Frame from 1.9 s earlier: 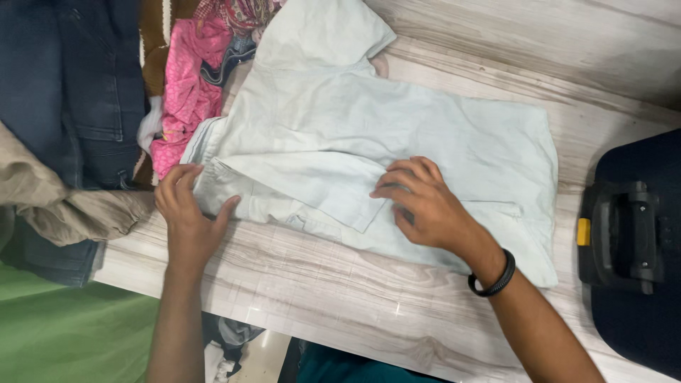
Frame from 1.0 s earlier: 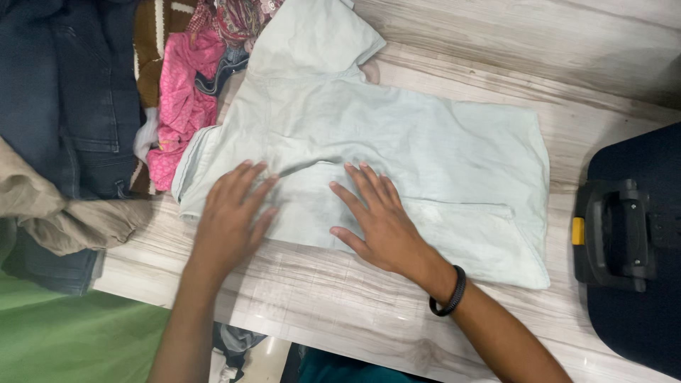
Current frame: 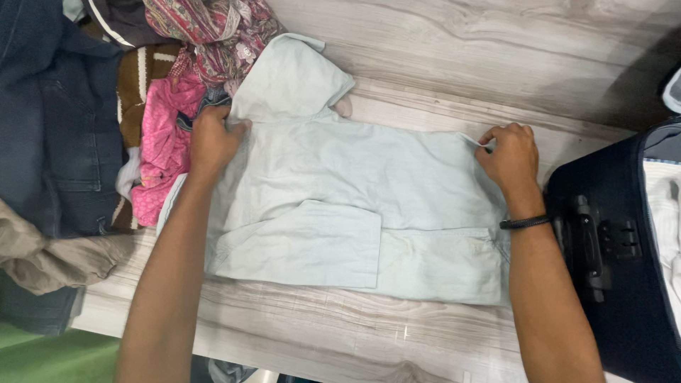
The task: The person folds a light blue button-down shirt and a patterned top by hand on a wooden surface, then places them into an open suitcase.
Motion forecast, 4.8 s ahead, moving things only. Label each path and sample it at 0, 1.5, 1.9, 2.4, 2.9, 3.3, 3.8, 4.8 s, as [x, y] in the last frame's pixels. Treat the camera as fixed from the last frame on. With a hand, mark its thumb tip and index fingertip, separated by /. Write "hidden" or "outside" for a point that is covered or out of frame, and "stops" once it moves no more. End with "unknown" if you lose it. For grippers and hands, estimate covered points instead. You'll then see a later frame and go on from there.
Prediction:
light blue button-down shirt: [340, 197] [338, 226] [340, 231] [355, 232] [355, 229] [353, 236] stops
left hand: [247, 127]/[230, 109] [207, 202]/[220, 179] [218, 204]/[220, 197] [239, 188]/[236, 173] [239, 166]/[236, 157] [277, 204]/[286, 173] [273, 214]/[283, 184] [365, 253]/[358, 202]
right hand: [482, 152]/[485, 143] [288, 127]/[284, 119] [373, 232]/[366, 220] [363, 192]/[363, 190] [373, 186]/[393, 165] [328, 249]/[328, 209] [364, 263]/[371, 254] [457, 239]/[485, 207]

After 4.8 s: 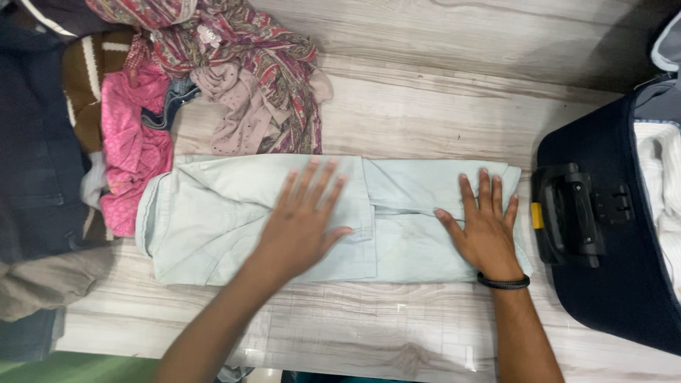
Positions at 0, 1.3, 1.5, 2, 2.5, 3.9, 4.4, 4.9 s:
light blue button-down shirt: [335, 220] [353, 214] [311, 217] [291, 212] [288, 214] [319, 211] [415, 222] [360, 224]
left hand: [347, 232]/[338, 179] [457, 267]/[451, 231] [341, 190]/[343, 168] [331, 200]/[329, 178] [352, 223]/[349, 218] [383, 226]/[379, 199] [417, 234]/[420, 210] [358, 222]/[351, 203]
right hand: [437, 211]/[463, 177] [508, 225]/[509, 210] [405, 246]/[418, 200] [379, 270]/[388, 251] [406, 266]/[399, 253] [440, 203]/[445, 195] [516, 208]/[524, 184] [400, 259]/[403, 228]

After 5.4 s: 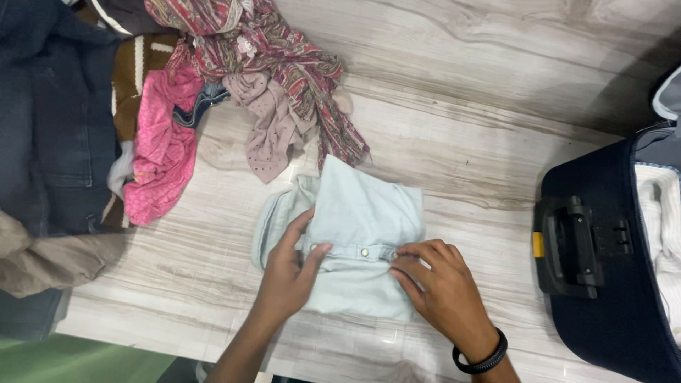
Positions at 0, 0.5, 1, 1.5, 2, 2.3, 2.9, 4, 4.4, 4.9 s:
light blue button-down shirt: [346, 243] [322, 253] [396, 205] [395, 246] [386, 250] [389, 252] [378, 249] [380, 244] [385, 244] [383, 260]
left hand: [323, 252]/[311, 217] [313, 283]/[299, 247] [327, 180]/[345, 180] [343, 208]/[325, 184] [332, 204]/[327, 186] [333, 218]/[321, 181] [340, 241]/[310, 190] [332, 242]/[306, 230] [337, 263]/[319, 272] [328, 299]/[305, 265]
right hand: [392, 276]/[395, 264] [371, 249]/[383, 239] [418, 269]/[411, 261] [427, 203]/[433, 192] [422, 194]/[429, 188] [429, 197]/[434, 167] [410, 234]/[426, 244] [429, 247]/[442, 238] [448, 250]/[445, 260] [420, 286]/[440, 255]

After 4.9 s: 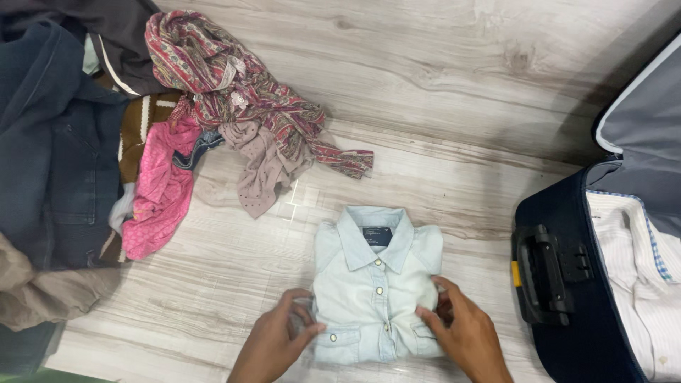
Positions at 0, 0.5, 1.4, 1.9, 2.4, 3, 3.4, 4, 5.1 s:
light blue button-down shirt: [379, 287] [380, 279] [377, 274] [481, 350] outside outside [649, 263] [637, 247] [663, 261]
red striped patterned top: [239, 94] [239, 94] [239, 94] [239, 94] [239, 94] [239, 94] [239, 94] [239, 94] [211, 66]
pale pink-beige dotted garment: [263, 163] [263, 163] [263, 163] [263, 163] [263, 163] [263, 163] [263, 163] [263, 163] [250, 145]
left hand: [325, 325]/[304, 292] [372, 282]/[361, 243] [374, 346]/[378, 292] outside/[465, 350] outside outside [600, 256]/[604, 235] [629, 255]/[623, 228] [275, 198]/[263, 167]
right hand: [416, 313]/[435, 281] [382, 269]/[392, 233] [413, 342]/[408, 345] [581, 351]/[532, 323] outside [671, 262]/[667, 235] [673, 276]/[678, 248] [650, 263]/[641, 239] [255, 104]/[264, 61]

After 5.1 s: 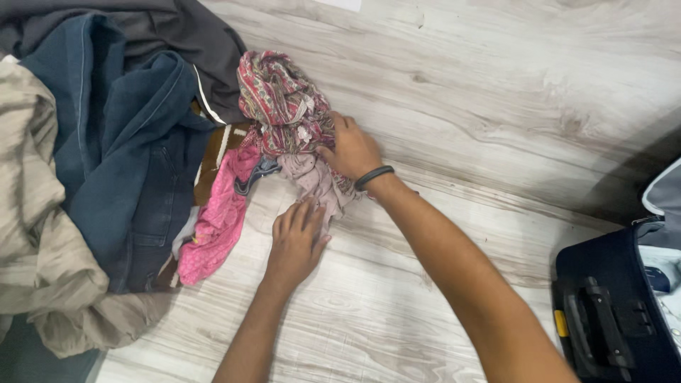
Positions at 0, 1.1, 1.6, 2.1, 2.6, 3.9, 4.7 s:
red striped patterned top: [289, 112] [427, 253] [422, 265] [414, 281] [420, 283] [422, 274] [426, 266]
pale pink-beige dotted garment: [319, 186] [341, 192] [345, 183] [402, 187] stops
left hand: [327, 237]/[320, 206] [341, 244]/[332, 219] [334, 202]/[315, 185] [362, 284]/[367, 275] [359, 275]/[366, 260] [307, 232]/[306, 211] [271, 196]/[276, 193]
right hand: [320, 148]/[333, 112] [434, 302]/[452, 261] [438, 320]/[437, 276] [434, 285]/[445, 263] [465, 263]/[474, 238] [539, 278]/[541, 259] [581, 264]/[572, 265]

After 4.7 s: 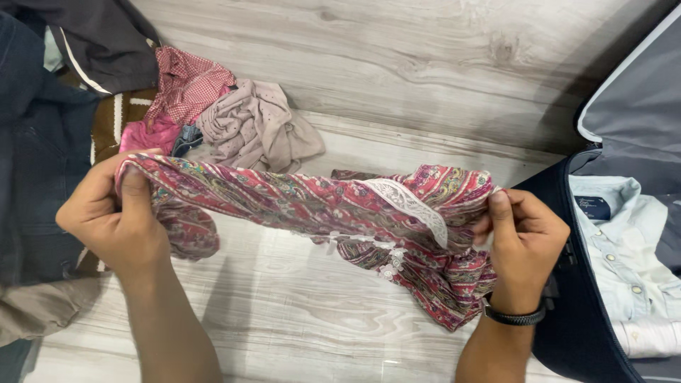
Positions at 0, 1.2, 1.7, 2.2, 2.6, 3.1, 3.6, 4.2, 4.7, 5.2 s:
red striped patterned top: [346, 215] [345, 195] [346, 198] [347, 212] [342, 216] [347, 215] [347, 216] [349, 213] stops
left hand: [136, 163]/[145, 159] [317, 237]/[316, 227] [310, 189]/[305, 194] [285, 207]/[275, 216] [299, 216]/[289, 222] [328, 241]/[332, 229] [328, 240]/[330, 234] [333, 243]/[335, 230] [288, 235]/[293, 227] [268, 202]/[276, 177]
right hand: [490, 191]/[484, 192] [371, 259]/[368, 241] [383, 244]/[390, 234] [426, 219]/[425, 209] [420, 226]/[419, 224] [402, 237]/[405, 230] [386, 239]/[387, 232] [375, 252]/[382, 240] [420, 254]/[414, 246] [433, 215]/[437, 219]

